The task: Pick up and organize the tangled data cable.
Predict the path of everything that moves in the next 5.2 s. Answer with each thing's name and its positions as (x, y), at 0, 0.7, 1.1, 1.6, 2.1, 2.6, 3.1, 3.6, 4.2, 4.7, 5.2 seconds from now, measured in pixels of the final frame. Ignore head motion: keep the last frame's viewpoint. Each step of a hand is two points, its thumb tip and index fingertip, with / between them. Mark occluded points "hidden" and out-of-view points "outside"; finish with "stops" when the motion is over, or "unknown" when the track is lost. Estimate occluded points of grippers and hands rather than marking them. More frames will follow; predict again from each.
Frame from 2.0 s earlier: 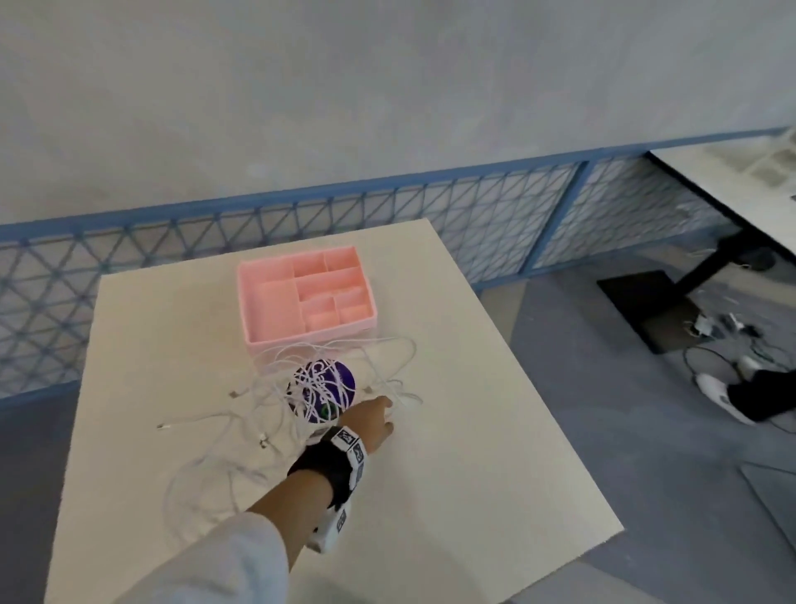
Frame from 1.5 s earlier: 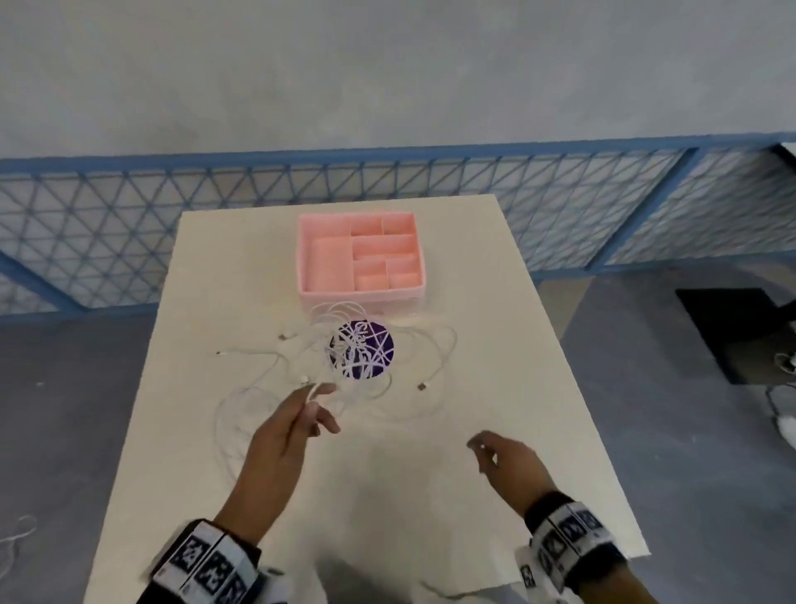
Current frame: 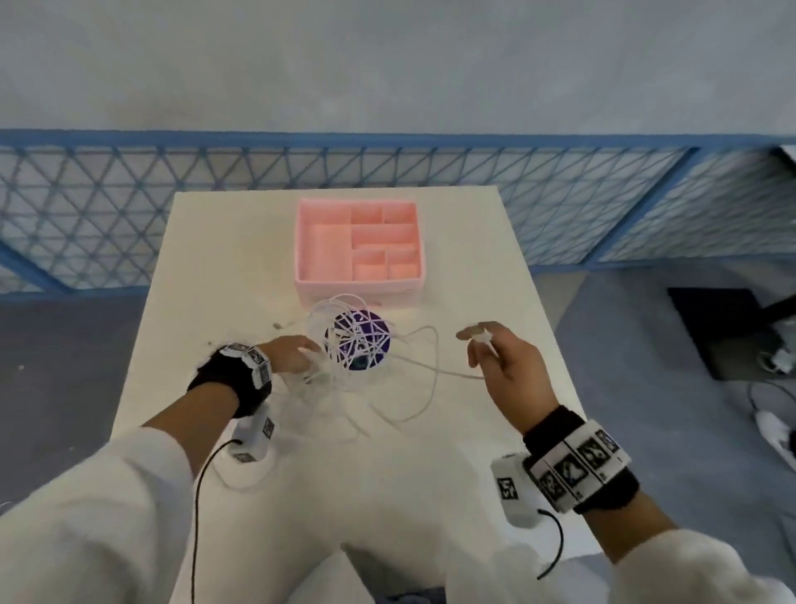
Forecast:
bunch of white data cables: (346, 367) (326, 376) (306, 384) (331, 386) (326, 387) (338, 384) (328, 362) (320, 359) (349, 352) (332, 369) (347, 391)
left hand: (305, 370)/(314, 356) (292, 355)/(290, 385) (342, 374)/(353, 406) (266, 338)/(272, 320) (266, 354)/(273, 350) (263, 342)/(269, 335) (276, 322)/(275, 292) (312, 335)/(343, 322) (240, 249)/(271, 286) (136, 267)/(163, 293) (376, 377)/(372, 417)
right hand: (477, 347)/(460, 337) (361, 325)/(356, 326) (343, 373)/(331, 363) (435, 380)/(425, 395) (439, 393)/(422, 393) (413, 410)/(396, 409) (343, 343)/(325, 346) (310, 358)/(296, 382) (412, 348)/(406, 353) (430, 346)/(450, 360) (382, 389)/(394, 370)

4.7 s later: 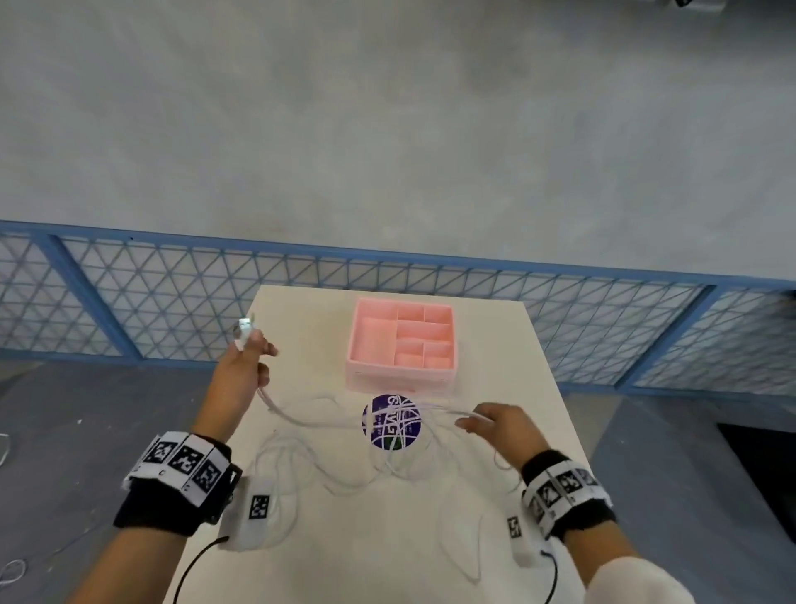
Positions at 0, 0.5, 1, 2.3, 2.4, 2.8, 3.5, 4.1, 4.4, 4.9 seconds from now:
bunch of white data cables: (367, 442) (379, 462) (382, 417) (400, 455) (418, 456) (398, 429) (377, 452) (345, 430) (327, 455) (406, 461)
left hand: (256, 327)/(269, 347) (412, 435)/(406, 468) (358, 343)/(353, 377) (418, 390)/(406, 422) (397, 367)/(392, 396) (330, 321)/(339, 342) (438, 457)/(425, 483) (277, 354)/(289, 366) (270, 407)/(271, 432) (410, 433)/(413, 449)
right hand: (458, 420)/(475, 435) (415, 452)/(426, 436) (545, 354)/(535, 343) (441, 449)/(471, 443) (457, 436)/(483, 443) (568, 323)/(577, 331) (433, 451)/(430, 457) (614, 357)/(604, 348) (502, 447)/(501, 453) (467, 453)/(473, 448)

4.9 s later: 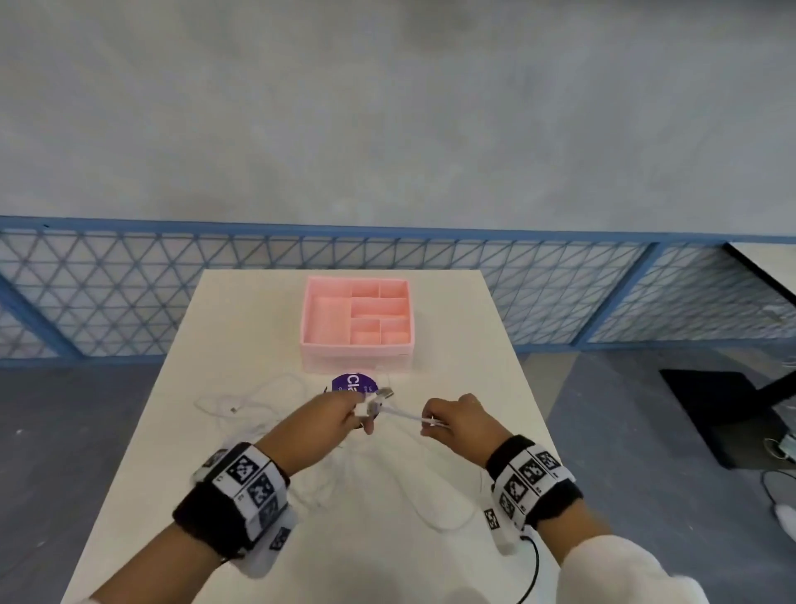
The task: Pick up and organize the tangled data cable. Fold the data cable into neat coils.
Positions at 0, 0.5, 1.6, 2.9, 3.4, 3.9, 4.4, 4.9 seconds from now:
bunch of white data cables: (361, 442) (332, 423) (354, 463) (315, 465) (366, 467) (364, 453) (329, 443) (311, 442)
left hand: (362, 415)/(366, 430) (227, 339)/(247, 347) (360, 417)/(371, 422) (257, 385)/(247, 419) (374, 391)/(367, 419) (387, 377)/(385, 407) (331, 372)/(336, 376) (306, 364)/(322, 373)
right hand: (423, 427)/(429, 421) (559, 327)/(546, 306) (407, 395)/(401, 405) (447, 412)/(448, 416) (430, 431)/(434, 439) (550, 377)/(545, 374) (355, 390)/(341, 399) (309, 394)/(298, 418)

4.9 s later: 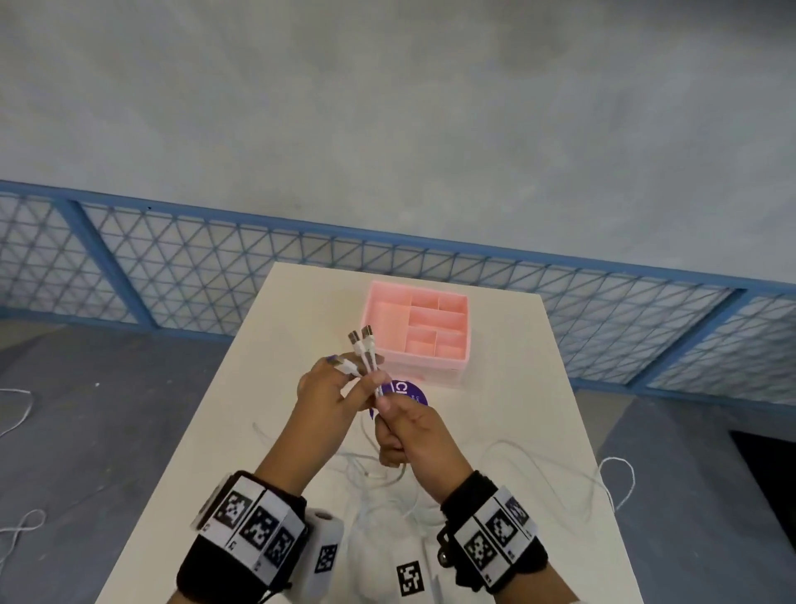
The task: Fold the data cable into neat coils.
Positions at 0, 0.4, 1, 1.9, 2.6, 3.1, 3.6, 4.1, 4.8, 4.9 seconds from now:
bunch of white data cables: (376, 442) (373, 452) (384, 465) (404, 440) (378, 375) (374, 376) (374, 366) (363, 364) (343, 330) (333, 332)
left hand: (381, 365)/(391, 376) (355, 338)/(366, 372) (306, 329)/(314, 353) (359, 381)/(362, 402) (348, 337)/(364, 353) (384, 347)/(397, 354) (387, 344)/(413, 354) (314, 298)/(329, 315) (306, 271)/(320, 285) (290, 275)/(299, 284)
right hand: (378, 395)/(366, 416) (364, 408)/(363, 437) (402, 394)/(413, 408) (393, 370)/(396, 359) (419, 319)/(400, 320) (380, 372)/(384, 323) (372, 377)/(369, 339) (414, 380)/(407, 385) (383, 382)/(383, 376) (401, 376)/(396, 374)

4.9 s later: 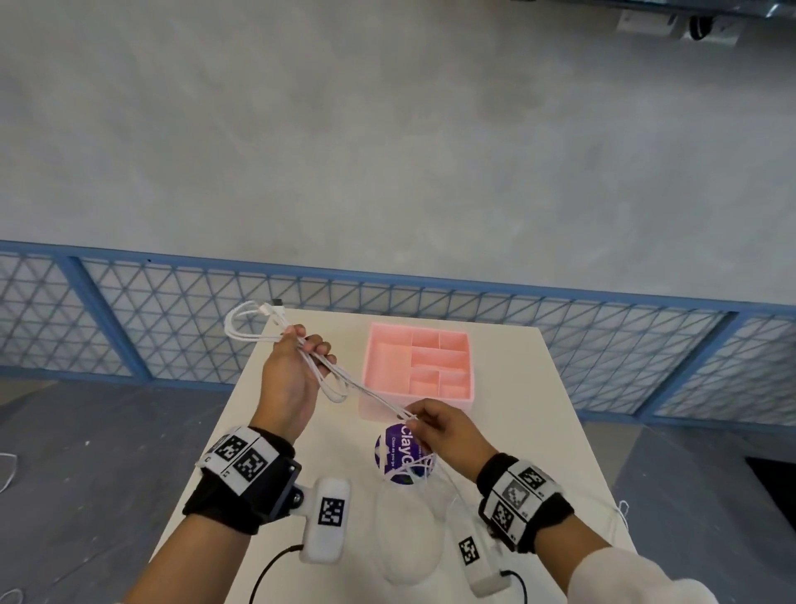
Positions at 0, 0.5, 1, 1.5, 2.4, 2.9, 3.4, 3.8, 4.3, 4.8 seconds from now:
bunch of white data cables: (338, 380) (355, 417) (384, 445) (346, 428) (366, 401) (348, 392) (305, 355) (364, 379) (367, 403) (331, 403)
left hand: (294, 325)/(304, 334) (356, 357)/(364, 374) (408, 398)/(404, 417) (342, 401)/(341, 420) (372, 368)/(385, 400) (347, 356)/(366, 374) (296, 324)/(311, 336) (369, 356)/(381, 375) (400, 384)/(377, 401) (354, 383)/(353, 406)
right hand: (408, 422)/(404, 420) (375, 424)/(367, 416) (394, 391)/(398, 390) (432, 414)/(446, 427) (373, 393)/(362, 371) (392, 415)/(391, 418) (421, 437)/(422, 447) (372, 411)/(378, 407) (405, 404)/(428, 406) (447, 366)/(446, 380)

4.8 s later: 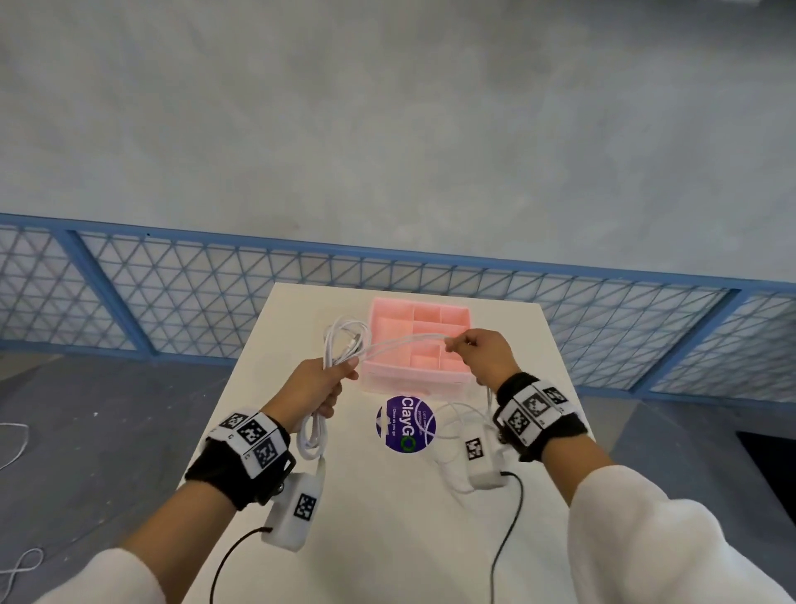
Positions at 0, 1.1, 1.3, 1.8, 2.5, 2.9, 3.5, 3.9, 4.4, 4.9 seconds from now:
bunch of white data cables: (333, 374) (365, 362) (343, 345) (285, 314) (371, 366) (362, 376) (360, 385) (375, 381) (324, 341) (331, 342)
left hand: (356, 354)/(356, 377) (370, 337)/(388, 349) (343, 318)/(357, 330) (290, 291)/(297, 300) (379, 330)/(387, 349) (397, 368)/(386, 376) (384, 351)/(378, 380) (395, 343)/(398, 377) (331, 307)/(352, 328) (340, 316)/(353, 328)
right hand: (448, 339)/(447, 352) (392, 377)/(397, 378) (412, 392)/(416, 402) (432, 397)/(432, 403) (383, 358)/(402, 350) (439, 370)/(444, 371) (420, 344)/(406, 335) (393, 368)/(383, 350) (433, 407)/(431, 417) (387, 416)/(377, 414)

